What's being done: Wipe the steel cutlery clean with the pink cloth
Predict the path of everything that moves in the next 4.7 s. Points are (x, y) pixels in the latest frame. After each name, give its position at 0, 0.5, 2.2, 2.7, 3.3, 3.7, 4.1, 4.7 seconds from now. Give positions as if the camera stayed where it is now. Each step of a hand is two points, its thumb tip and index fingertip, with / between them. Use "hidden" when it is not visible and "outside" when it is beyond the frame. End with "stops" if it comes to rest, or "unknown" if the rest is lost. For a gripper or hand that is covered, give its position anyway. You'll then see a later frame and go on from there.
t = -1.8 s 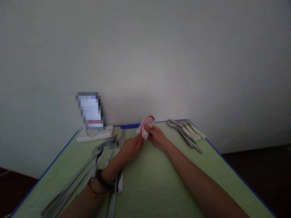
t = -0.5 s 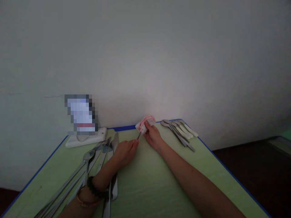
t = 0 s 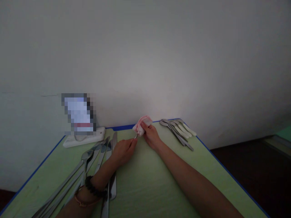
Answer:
pink and white cloth: (142, 125) (140, 127) (142, 128) (144, 127) (147, 125) (146, 124) (145, 125) (148, 123)
right hand: (141, 122)/(140, 125) (139, 124)/(137, 129) (142, 123)/(139, 129) (142, 125)/(141, 124) (146, 122)/(144, 122) (146, 118)/(144, 119) (144, 120)/(141, 124) (149, 117)/(144, 122)

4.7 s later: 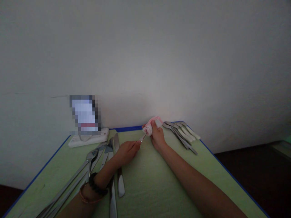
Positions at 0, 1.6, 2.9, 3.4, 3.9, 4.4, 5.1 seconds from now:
pink and white cloth: (152, 125) (147, 127) (146, 130) (138, 140) (140, 133) (136, 136) (138, 135)
steel spoon: (143, 137) (145, 122) (138, 135) (133, 141) (136, 136) hidden hidden
left hand: (140, 141)/(136, 152) (135, 134)/(134, 142) (138, 139)/(136, 144) (136, 138)/(135, 145) (135, 136)/(135, 145) (134, 137)/(135, 146) (134, 142)/(133, 147)
right hand: (152, 120)/(148, 125) (143, 124)/(141, 129) (146, 130)/(143, 126) (139, 137)/(135, 133) (142, 132)/(137, 128) (140, 134)/(135, 130) (141, 133)/(137, 131)

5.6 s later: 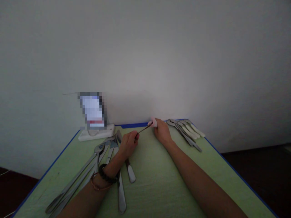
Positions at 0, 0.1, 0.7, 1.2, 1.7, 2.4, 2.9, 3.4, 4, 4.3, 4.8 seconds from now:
pink and white cloth: (153, 123) (152, 122) (146, 126) (144, 129) (153, 132) stops
steel spoon: (144, 129) (142, 127) (143, 123) (144, 124) (139, 132) (172, 129) (175, 132) (175, 134) (176, 138) stops
left hand: (136, 135)/(137, 140) (134, 132)/(135, 138) (134, 128)/(137, 135) (137, 129)/(138, 135) (142, 132)/(139, 130) (143, 135)/(144, 129) (145, 140)/(149, 130) (146, 140)/(149, 132) stops
right hand: (155, 125)/(151, 119) (154, 125)/(150, 119) (147, 128)/(149, 114) (148, 127)/(149, 113) (143, 131)/(140, 128) (174, 132)/(174, 136) (175, 135)/(175, 140) (177, 137)/(175, 138) stops

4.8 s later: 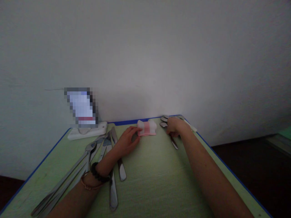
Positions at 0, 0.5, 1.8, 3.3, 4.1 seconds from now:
right hand: (169, 133)/(169, 134) (169, 133)/(169, 132) (161, 135)/(162, 136) (171, 133)/(169, 132) unknown

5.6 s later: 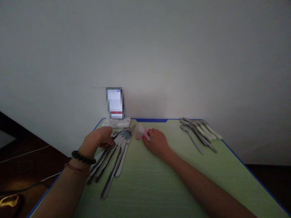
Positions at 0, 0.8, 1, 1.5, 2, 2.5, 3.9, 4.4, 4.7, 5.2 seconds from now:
pink and white cloth: (142, 132) (146, 128) (151, 125) (159, 121) (160, 121) (160, 121) (157, 124) (156, 125) stops
steel spoon: (108, 142) (110, 130) (132, 130) (143, 133) (145, 132) (146, 130) (148, 133) stops
left hand: (112, 144)/(107, 144) (114, 134)/(111, 137) (131, 132)/(131, 137) (145, 133)/(147, 136) (146, 133)/(148, 137) (147, 132)/(148, 136) (149, 134)/(151, 138) (150, 135)/(152, 139) (150, 135)/(151, 142) (151, 136)/(151, 143)
right hand: (144, 137)/(147, 134) (146, 137)/(148, 129) (152, 129)/(153, 128) (166, 120)/(163, 120) (167, 118)/(165, 121) (167, 118)/(166, 120) (159, 124)/(158, 124) (160, 123)/(159, 123) (160, 122)/(157, 125) (160, 122)/(156, 123)

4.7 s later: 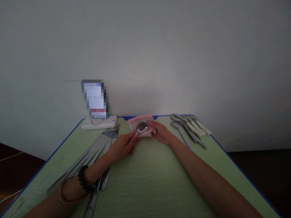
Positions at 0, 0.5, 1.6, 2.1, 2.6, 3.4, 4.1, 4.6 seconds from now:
pink and white cloth: (142, 125) (143, 126) (150, 120) (145, 123) (144, 123) (145, 121) (149, 123) (147, 125)
right hand: (148, 121)/(145, 123) (148, 121)/(144, 121) (156, 113)/(147, 114) (147, 120)/(143, 122) (148, 119)/(145, 125) (148, 120)/(146, 119) (156, 115)/(150, 117) (152, 116)/(147, 119)

